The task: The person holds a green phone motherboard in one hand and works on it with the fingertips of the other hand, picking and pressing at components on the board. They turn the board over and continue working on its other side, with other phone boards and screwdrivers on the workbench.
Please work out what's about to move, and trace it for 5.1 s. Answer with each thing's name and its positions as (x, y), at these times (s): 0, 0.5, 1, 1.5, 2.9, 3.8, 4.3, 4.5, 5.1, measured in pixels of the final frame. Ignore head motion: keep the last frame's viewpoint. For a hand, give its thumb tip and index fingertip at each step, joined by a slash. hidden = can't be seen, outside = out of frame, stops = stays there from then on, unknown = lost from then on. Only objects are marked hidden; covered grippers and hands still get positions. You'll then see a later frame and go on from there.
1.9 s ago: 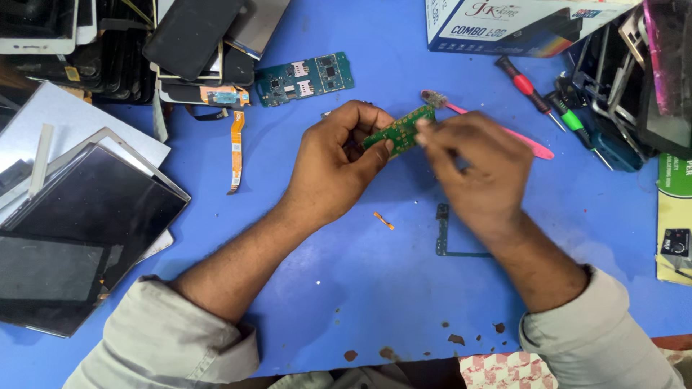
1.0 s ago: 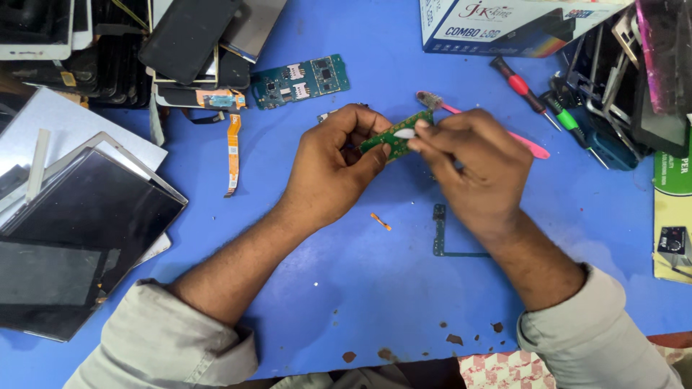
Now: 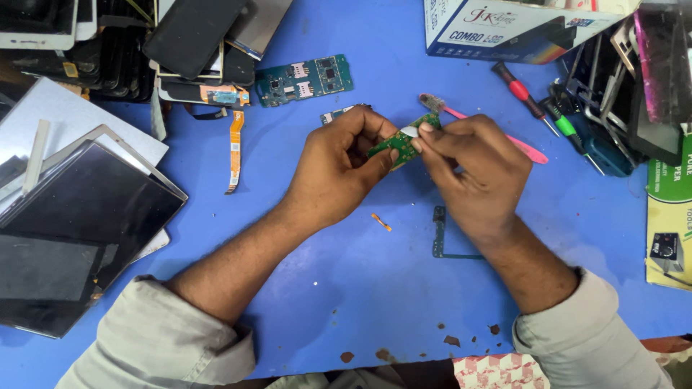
small metal scalpel blade: (411, 132) (426, 120) (420, 124) (415, 128) (419, 124) (423, 122) (423, 121) (426, 121) (419, 127)
right hand: (423, 139)/(430, 128) (430, 127)/(440, 128) (426, 134)/(436, 130) (424, 136)/(433, 129) (426, 133)/(437, 133) (428, 129)/(441, 138) (428, 131)/(439, 131) (429, 129)/(442, 133) (425, 138)/(437, 141)

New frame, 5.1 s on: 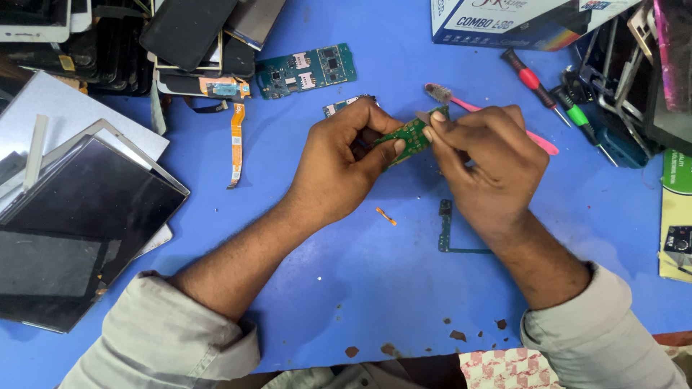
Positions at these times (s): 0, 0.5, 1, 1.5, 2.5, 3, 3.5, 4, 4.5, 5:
small metal scalpel blade: (425, 118) (431, 113) (427, 117) (410, 126) (421, 121) (419, 122) (419, 120) (427, 115) (431, 118) (435, 117)
right hand: (431, 130)/(443, 133) (434, 118)/(443, 125) (430, 116)/(439, 129) (422, 144)/(431, 136) (429, 132)/(435, 116) (429, 132)/(434, 129) (429, 133)/(431, 122) (436, 124)/(438, 113) (439, 122)/(442, 118) (451, 120)/(451, 114)

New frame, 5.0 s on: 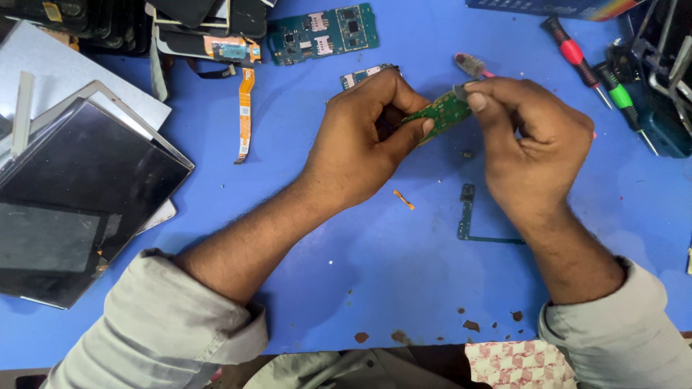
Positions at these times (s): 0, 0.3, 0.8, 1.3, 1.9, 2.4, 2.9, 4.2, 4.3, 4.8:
green phone motherboard: (438, 113) (439, 113) (440, 115) (441, 114) (441, 111) (438, 107) (438, 102) (447, 92) stops
small metal scalpel blade: (461, 93) (462, 90) (455, 94) (465, 87) (472, 81) (431, 108) (455, 85) (455, 91) (457, 86) (448, 91)
left hand: (428, 124)/(414, 119) (430, 123)/(416, 118) (431, 127)/(413, 121) (431, 125)/(416, 118) (428, 123)/(417, 116) (426, 120)/(419, 107) (426, 122)/(419, 102) (423, 126)/(424, 101) stops
right hand: (477, 97)/(479, 91) (474, 93)/(476, 94) (467, 98)/(475, 101) (466, 101)/(476, 108) (481, 90)/(483, 89) (452, 115)/(451, 106) (466, 96)/(466, 78) (464, 102)/(467, 88) (465, 100)/(470, 87) (458, 107)/(464, 99)

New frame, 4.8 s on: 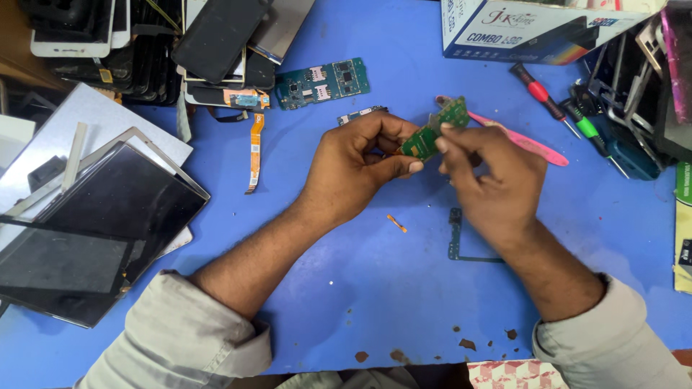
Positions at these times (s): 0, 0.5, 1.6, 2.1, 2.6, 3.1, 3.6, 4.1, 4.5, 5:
green phone motherboard: (435, 131) (436, 128) (431, 123) (432, 130) (423, 138) (423, 150) (427, 146) (427, 146) (425, 145) (424, 155)
small metal scalpel blade: (436, 126) (433, 126) (432, 127) (431, 133) (423, 136) (418, 143) (416, 160) (420, 151) (420, 147) (418, 152)
left hand: (418, 164)/(417, 139) (416, 159)/(414, 138) (401, 138)/(410, 119) (403, 137)/(412, 121) (397, 132)/(406, 121) (399, 130)/(409, 126) (401, 126)/(407, 125) (403, 122)/(412, 120) (402, 123)/(410, 122) (405, 127)/(414, 129)
right hand: (445, 140)/(450, 132) (442, 143)/(447, 131) (444, 137)/(444, 126) (445, 138)/(444, 127) (438, 144)/(437, 132) (435, 150)/(432, 140) (421, 174)/(425, 166) (437, 161)/(443, 152) (433, 151)/(438, 147) (436, 159)/(440, 153)

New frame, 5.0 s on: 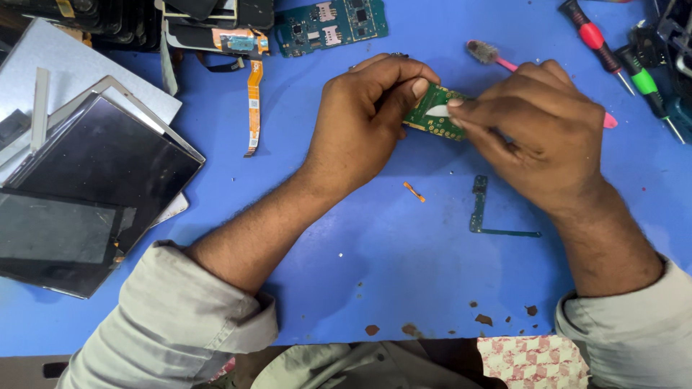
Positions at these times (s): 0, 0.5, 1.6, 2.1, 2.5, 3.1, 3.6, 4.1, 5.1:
green phone motherboard: (444, 115) (446, 118) (449, 112) (458, 90) (464, 87) (466, 88) (463, 84) stops
small metal scalpel blade: (438, 111) (448, 103) (442, 99) (455, 92) (466, 84) (463, 85) (461, 89) (457, 90) (461, 85)
left hand: (425, 80)/(435, 83) (425, 84)/(432, 85) (427, 84)/(438, 81) (426, 86)/(442, 68) (428, 89)/(444, 69) (432, 90)/(441, 70) (428, 87)/(440, 68) (426, 88)/(439, 70) (426, 93)/(436, 79)
right hand: (457, 119)/(464, 112) (454, 107)/(469, 108) (458, 111)/(465, 103) (470, 99)/(476, 85) (478, 92)/(484, 76) (476, 95)/(477, 86) (477, 98)/(476, 87) (478, 98)/(473, 86) (476, 91)/(477, 77)

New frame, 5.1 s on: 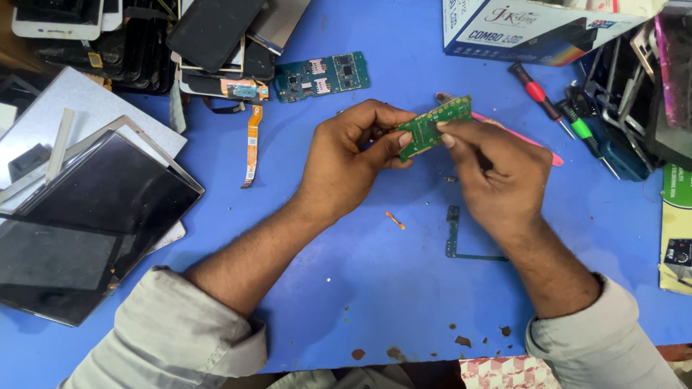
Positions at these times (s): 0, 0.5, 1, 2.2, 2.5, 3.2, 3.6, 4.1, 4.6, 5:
green phone motherboard: (434, 125) (433, 126) (429, 127) (427, 116) (423, 112) (424, 107) (422, 106) (413, 116) (401, 119) (401, 125)
small metal scalpel blade: (434, 128) (427, 131) (422, 132) (431, 127) (427, 129) (418, 137) (446, 119) (422, 136) (420, 145) (439, 126)
left hand: (404, 134)/(412, 123) (403, 135)/(411, 123) (400, 137)/(408, 126) (394, 126)/(398, 118) (392, 125)/(396, 116) (392, 124)/(389, 118) (399, 138)/(397, 107) (399, 142)/(401, 122) (397, 132)/(395, 129) (401, 140)/(388, 136)
right hand: (447, 133)/(447, 121) (441, 136)/(440, 125) (436, 139)/(436, 128) (444, 132)/(443, 126) (440, 136)/(441, 129) (433, 144)/(439, 134) (451, 126)/(462, 120) (434, 145)/(441, 134) (430, 152)/(437, 141) (450, 138)/(458, 131)

